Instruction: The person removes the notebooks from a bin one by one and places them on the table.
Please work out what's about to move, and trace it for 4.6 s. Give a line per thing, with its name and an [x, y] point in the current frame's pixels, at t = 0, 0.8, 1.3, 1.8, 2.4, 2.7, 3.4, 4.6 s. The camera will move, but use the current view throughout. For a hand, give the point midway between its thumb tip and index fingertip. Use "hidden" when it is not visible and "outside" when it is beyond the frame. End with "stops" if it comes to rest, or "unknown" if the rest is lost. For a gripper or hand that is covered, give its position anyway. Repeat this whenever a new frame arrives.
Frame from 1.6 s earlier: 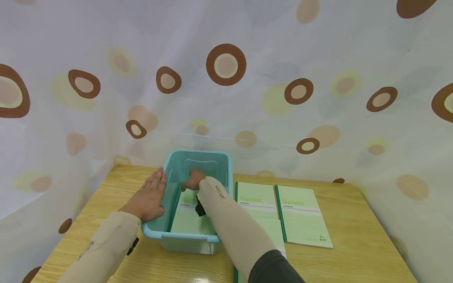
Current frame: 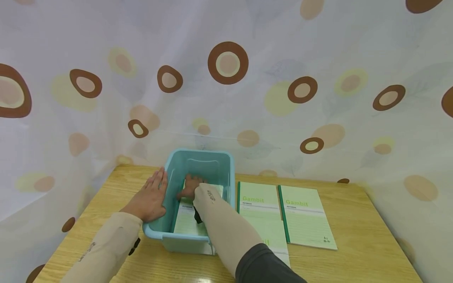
light green notebook: [197, 213] [198, 212] [199, 210] [199, 206] [202, 187] [210, 167] [298, 189] [322, 259]
right hand: [189, 186] [187, 182] [187, 179] [188, 174] [190, 149] [196, 128] [278, 147] [293, 221]

